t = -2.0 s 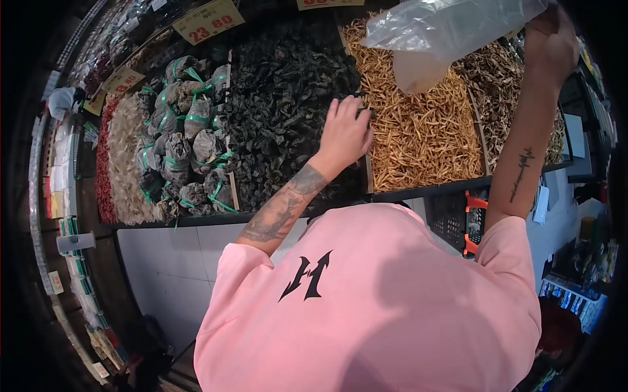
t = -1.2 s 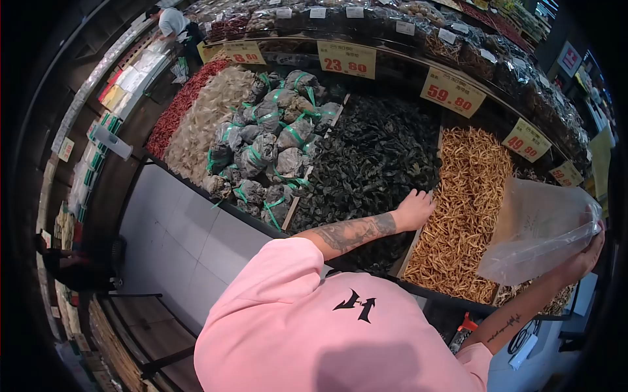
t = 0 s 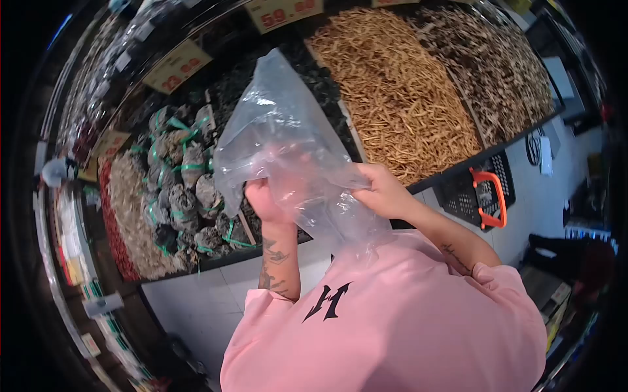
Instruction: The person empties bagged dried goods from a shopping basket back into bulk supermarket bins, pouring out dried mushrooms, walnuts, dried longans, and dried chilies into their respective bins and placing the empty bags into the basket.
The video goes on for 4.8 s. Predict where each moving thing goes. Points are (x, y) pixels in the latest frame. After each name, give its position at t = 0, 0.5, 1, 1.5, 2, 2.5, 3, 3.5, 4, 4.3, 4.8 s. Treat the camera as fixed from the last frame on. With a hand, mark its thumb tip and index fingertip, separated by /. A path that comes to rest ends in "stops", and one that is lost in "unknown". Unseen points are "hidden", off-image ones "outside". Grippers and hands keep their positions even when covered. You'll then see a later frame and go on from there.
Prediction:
empty clear plastic bag: (289, 152) (428, 171) (520, 200) (510, 215) (505, 199) (508, 193) (518, 188) (531, 188) (539, 186) (544, 176) (555, 159)
black shopping basket with orange handle: (473, 188) (473, 188) (473, 188) (472, 183) (471, 192) (479, 192) (486, 188) (494, 181) (496, 171) (503, 168) (518, 161)
clear bag of dried black mushrooms: hidden hidden (556, 228) (545, 213) (536, 181) (537, 170) (544, 176) (558, 191) (565, 185) (567, 174) (567, 151)
clear bag of walnuts: hidden hidden (548, 235) (535, 220) (526, 188) (526, 174) (535, 180) (551, 196) (558, 191) (561, 179) (563, 155)
left hand: (253, 163)/(275, 148) (307, 144)/(339, 120) (523, 245)/(536, 220) (510, 211)/(514, 203) (508, 203)/(506, 197) (516, 195)/(507, 189) (524, 189)/(515, 182) (537, 187)/(529, 180) (542, 185)/(535, 180) (546, 176)/(540, 171) (559, 161)/(553, 157)
right hand: (351, 192)/(335, 176) (461, 190)/(457, 180) (520, 222)/(517, 218) (506, 216)/(514, 208) (498, 207)/(496, 207) (509, 199)/(507, 199) (515, 196)/(515, 195) (531, 193)/(529, 191) (540, 192)/(539, 190) (545, 184)/(544, 181) (555, 166)/(553, 165)

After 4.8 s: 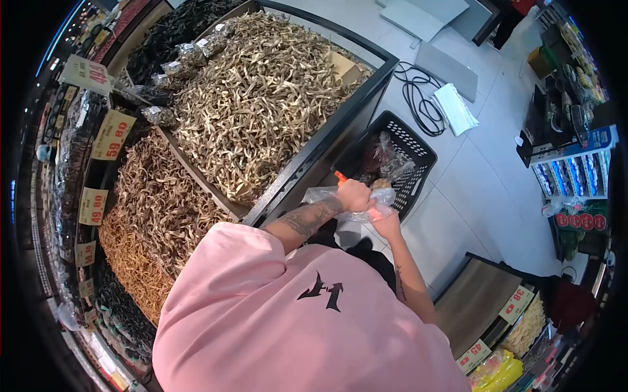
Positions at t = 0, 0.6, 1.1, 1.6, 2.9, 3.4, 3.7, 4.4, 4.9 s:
empty clear plastic bag: (363, 204) (412, 167) (419, 143) (435, 112) (418, 39) (394, 20) (376, 8) outside outside
black shopping basket with orange handle: (388, 165) (447, 128) (455, 108) (432, 74) (397, 13) (363, 4) outside outside outside
clear bag of dried black mushrooms: (396, 167) (459, 129) (467, 108) (439, 73) (400, 10) outside outside outside outside
clear bag of walnuts: (381, 185) (452, 147) (460, 125) (435, 90) (410, 21) (375, 8) outside outside outside
left hand: (374, 202)/(359, 200) (414, 160)/(400, 159) (422, 137)/(410, 136) (441, 109)/(425, 113) (424, 36)/(413, 44) (398, 16)/(390, 23) (380, 4)/(373, 11) outside outside
right hand: (370, 214)/(372, 209) (420, 173)/(417, 169) (423, 158)/(420, 153) (437, 130)/(440, 126) (419, 42)/(420, 43) (395, 23)/(396, 23) (380, 16)/(381, 16) outside outside

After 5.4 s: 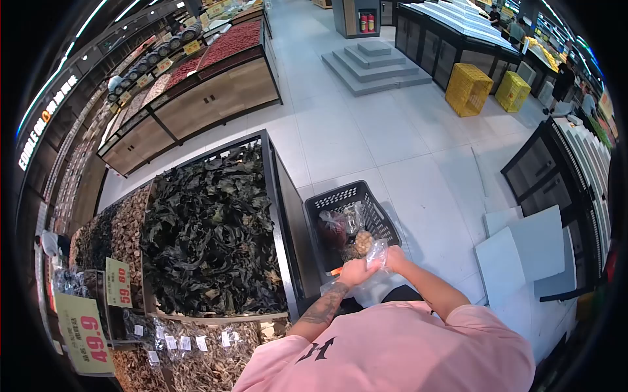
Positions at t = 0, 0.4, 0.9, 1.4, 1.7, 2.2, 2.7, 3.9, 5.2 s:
empty clear plastic bag: (371, 262) (359, 227) (339, 183) (320, 154) (311, 137) (291, 111) (264, 104) (199, 122) (153, 158)
black shopping basket with orange handle: (350, 225) (341, 194) (324, 156) (298, 141) (287, 133) (262, 121) (239, 117) (183, 143) (143, 177)
clear bag of dried black mushrooms: (354, 217) (345, 186) (332, 148) (302, 135) (287, 129) (261, 120) (237, 114) (180, 142) (141, 177)
clear bag of walnuts: (364, 241) (355, 207) (342, 163) (310, 150) (297, 141) (274, 126) (252, 114) (192, 138) (149, 173)
left hand: (378, 268)/(363, 268) (365, 228)/(349, 233) (345, 182)/(331, 188) (325, 153)/(315, 162) (315, 131)/(309, 143) (294, 107)/(291, 118) (265, 100)/(263, 108) (198, 120)/(199, 126) (152, 155)/(153, 161)
right hand: (378, 264)/(383, 261) (365, 232)/(372, 229) (346, 190)/(350, 188) (326, 159)/(331, 160) (323, 144)/(326, 144) (304, 119)/(303, 117) (268, 110)/(270, 108) (206, 126)/(204, 128) (161, 160)/(161, 161)

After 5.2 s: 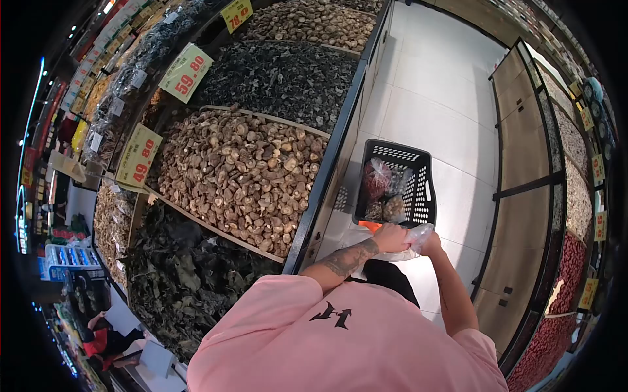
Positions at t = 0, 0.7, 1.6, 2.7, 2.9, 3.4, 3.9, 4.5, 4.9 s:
empty clear plastic bag: (404, 243) (406, 183) (411, 136) (413, 89) (411, 82) (394, 61) (410, 28) (426, 41) (414, 60)
black shopping basket with orange handle: (395, 186) (403, 148) (402, 122) (406, 92) (407, 87) (410, 74) (413, 66) stops
clear bag of dried black mushrooms: (399, 181) (431, 130) (415, 97) (411, 66) (419, 60) (428, 47) hidden hidden hidden
clear bag of walnuts: (394, 208) (420, 159) (410, 125) (407, 90) (414, 83) (423, 71) (417, 57) hidden hidden
left hand: (411, 245)/(401, 239) (421, 176)/(410, 171) (419, 130)/(407, 127) (421, 82)/(411, 83) (420, 71)/(413, 73) (391, 35)/(394, 42) (409, 15)/(405, 16) (398, 10)/(396, 5) (391, 12)/(393, 11)
right hand: (410, 244)/(414, 236) (417, 186)/(417, 178) (415, 142)/(419, 135) (420, 97)/(421, 96) (421, 85)/(425, 89) (422, 61)/(422, 61) (417, 48)/(419, 45) (429, 38)/(429, 38) (416, 55)/(417, 55)

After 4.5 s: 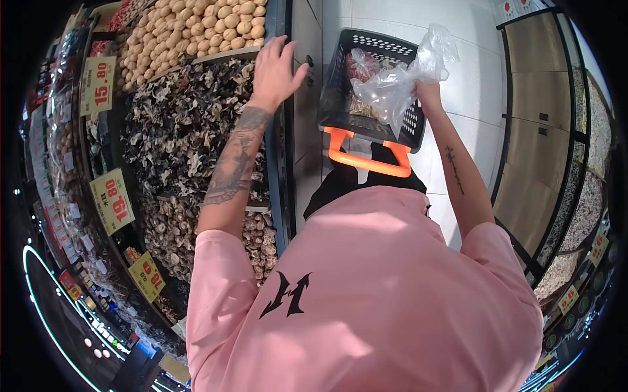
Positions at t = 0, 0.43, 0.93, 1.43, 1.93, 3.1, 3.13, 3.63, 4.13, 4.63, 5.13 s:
empty clear plastic bag: (404, 80) (381, 78) (355, 83) stops
clear bag of dried black mushrooms: hidden hidden (390, 60) (385, 69) (390, 70) (382, 52) (383, 48) (339, 57) (326, 56) (326, 67) (322, 57)
left hand: (307, 67)/(297, 45) (294, 66)/(298, 47) (294, 71)/(292, 62) (293, 76)/(285, 74) (295, 72)/(287, 72) (302, 73)/(298, 55) (306, 74)/(301, 52) (306, 72)/(304, 63) (308, 70)/(302, 67) (309, 71)/(300, 70) (299, 83)/(301, 66)
right hand: (413, 84)/(411, 77) (383, 81)/(386, 74) (372, 78)/(377, 74) (394, 66)/(397, 61) (389, 78)/(391, 82) (374, 69)/(374, 72) (368, 68)/(369, 70) (329, 42)/(328, 39) (387, 124)/(389, 123) (384, 122)/(384, 121) (384, 109)/(384, 111)

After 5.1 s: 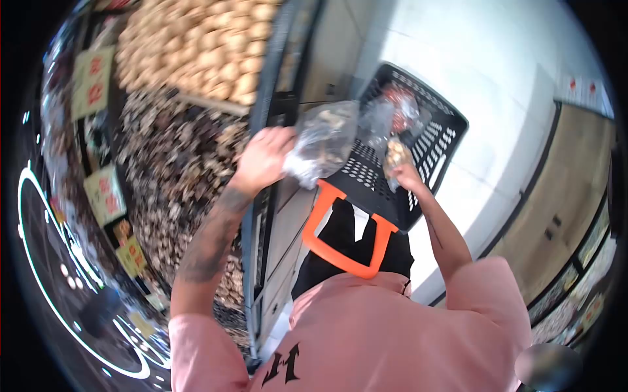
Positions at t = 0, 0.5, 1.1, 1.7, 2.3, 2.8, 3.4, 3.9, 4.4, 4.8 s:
clear bag of dried black mushrooms: (322, 142) (297, 184) (144, 308) (153, 300) (145, 287) (136, 266) (150, 229) (128, 229) (129, 223) (113, 234)
clear bag of walnuts: (396, 157) (382, 175) (297, 210) (135, 85) (120, 98) stops
left hand: (288, 162)/(294, 142) (278, 168)/(278, 155) (126, 298)/(123, 291) (146, 303)/(144, 293) (124, 292)/(127, 288) (116, 300)/(115, 284) (178, 263)/(170, 241) (131, 248)/(132, 239) (130, 249)/(141, 233) (104, 243)/(107, 237)
right hand: (392, 174)/(391, 175) (393, 205)/(386, 195) unknown

